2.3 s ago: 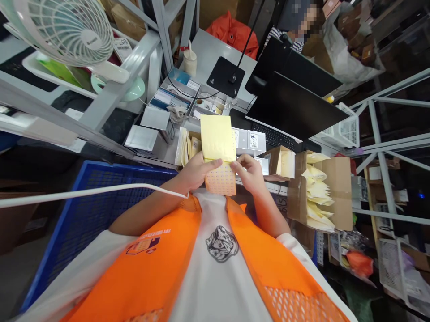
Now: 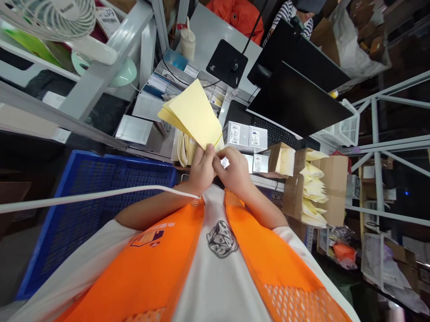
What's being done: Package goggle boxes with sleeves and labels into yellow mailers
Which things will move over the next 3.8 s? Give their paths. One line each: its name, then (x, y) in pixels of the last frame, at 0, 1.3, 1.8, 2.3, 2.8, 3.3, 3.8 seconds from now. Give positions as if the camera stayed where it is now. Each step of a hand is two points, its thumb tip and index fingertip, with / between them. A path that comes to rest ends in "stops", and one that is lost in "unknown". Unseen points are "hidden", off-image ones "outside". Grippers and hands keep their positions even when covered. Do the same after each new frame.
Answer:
yellow sticker label sheets: (193, 116) (167, 136) (187, 129) (184, 130) (177, 132) (145, 143) (140, 151)
right hand: (216, 158)/(216, 163) (256, 149)/(257, 147) (207, 158)/(212, 166) (204, 159)/(209, 167) (201, 161)/(205, 170) (233, 159)/(233, 161) (230, 166)/(231, 161)

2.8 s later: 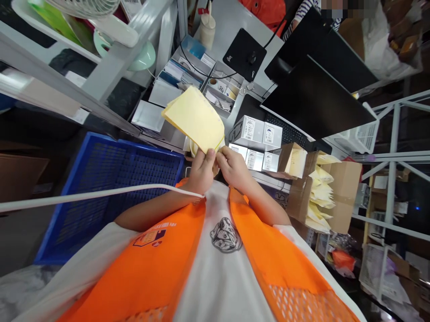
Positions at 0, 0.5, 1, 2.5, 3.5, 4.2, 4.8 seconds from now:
yellow sticker label sheets: (196, 121) (164, 130) (158, 136) (215, 145) (236, 202) (275, 178) (244, 168)
left hand: (211, 148)/(217, 142) (175, 136)/(175, 125) (167, 142)/(164, 126) (229, 179)/(234, 166) (261, 235)/(252, 203) (286, 214)/(279, 202) unknown
right hand: (216, 153)/(219, 162) (244, 154)/(243, 156) (240, 161)/(241, 156) (230, 172)/(233, 179) (254, 216)/(255, 218) (274, 198)/(272, 202) (265, 188)/(264, 193)

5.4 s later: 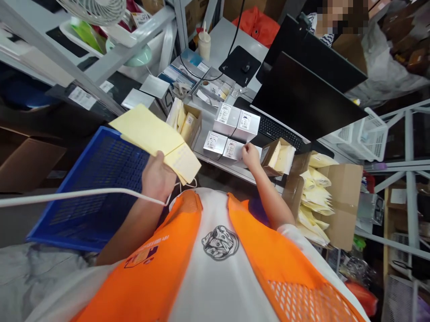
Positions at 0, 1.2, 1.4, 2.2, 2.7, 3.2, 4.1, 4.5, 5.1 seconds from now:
yellow sticker label sheets: (158, 140) (193, 138) (206, 139) (218, 143) (181, 140) (159, 147) (248, 174) (288, 256) outside
left hand: (163, 148)/(169, 145) (194, 150)/(198, 139) (213, 154)/(214, 143) (226, 170)/(226, 159) (184, 152)/(189, 140) (165, 155)/(170, 146) (244, 180)/(246, 173) (257, 251)/(242, 243) (327, 321)/(311, 299)
right hand: (245, 148)/(243, 150) (219, 161)/(219, 162) (220, 161)/(222, 165) (227, 165)/(227, 168) (262, 154)/(260, 156) (255, 162)/(256, 156) (251, 186)/(240, 180) (297, 281)/(286, 255) outside

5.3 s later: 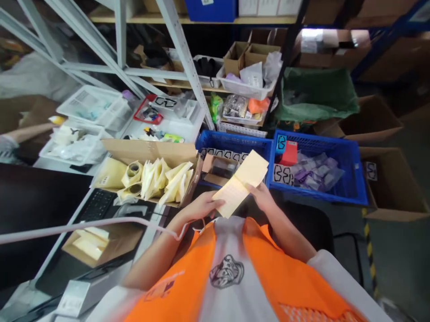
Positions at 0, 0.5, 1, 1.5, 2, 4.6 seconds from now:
yellow sticker label sheets: (241, 182) (246, 162) (242, 152) (243, 133) (172, 186) (37, 294)
left hand: (225, 204)/(221, 206) (224, 164)/(226, 168) (229, 147)/(231, 154) (219, 149)/(220, 153) (169, 219)/(173, 215) outside
right hand: (246, 186)/(243, 181) (243, 155)/(244, 162) (244, 142)/(243, 146) (229, 134)/(231, 139) (160, 196)/(169, 196) (65, 313)/(68, 288)

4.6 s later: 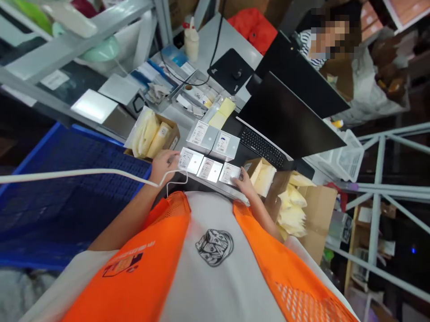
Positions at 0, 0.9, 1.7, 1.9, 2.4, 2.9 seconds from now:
silver goggle box: (230, 174) (230, 191) (238, 276) outside outside hidden
left hand: (179, 156)/(180, 154) (220, 193)/(240, 191) (222, 267)/(266, 253) (241, 320)/(286, 318) (332, 321)/(327, 307) (306, 240)/(307, 240)
right hand: (233, 177)/(240, 165) (219, 198)/(240, 186) (256, 287)/(249, 263) outside/(258, 317) outside unknown

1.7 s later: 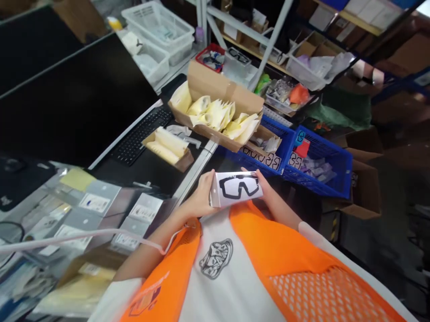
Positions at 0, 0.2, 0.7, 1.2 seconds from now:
silver goggle box: (237, 188) (276, 173) (302, 156) hidden
left hand: (223, 207)/(213, 167) (265, 188)/(267, 150) (288, 102)/(282, 102) (248, 100)/(249, 98)
right hand: (252, 168)/(239, 170) (290, 167)/(278, 164) (314, 161)/(306, 164) unknown

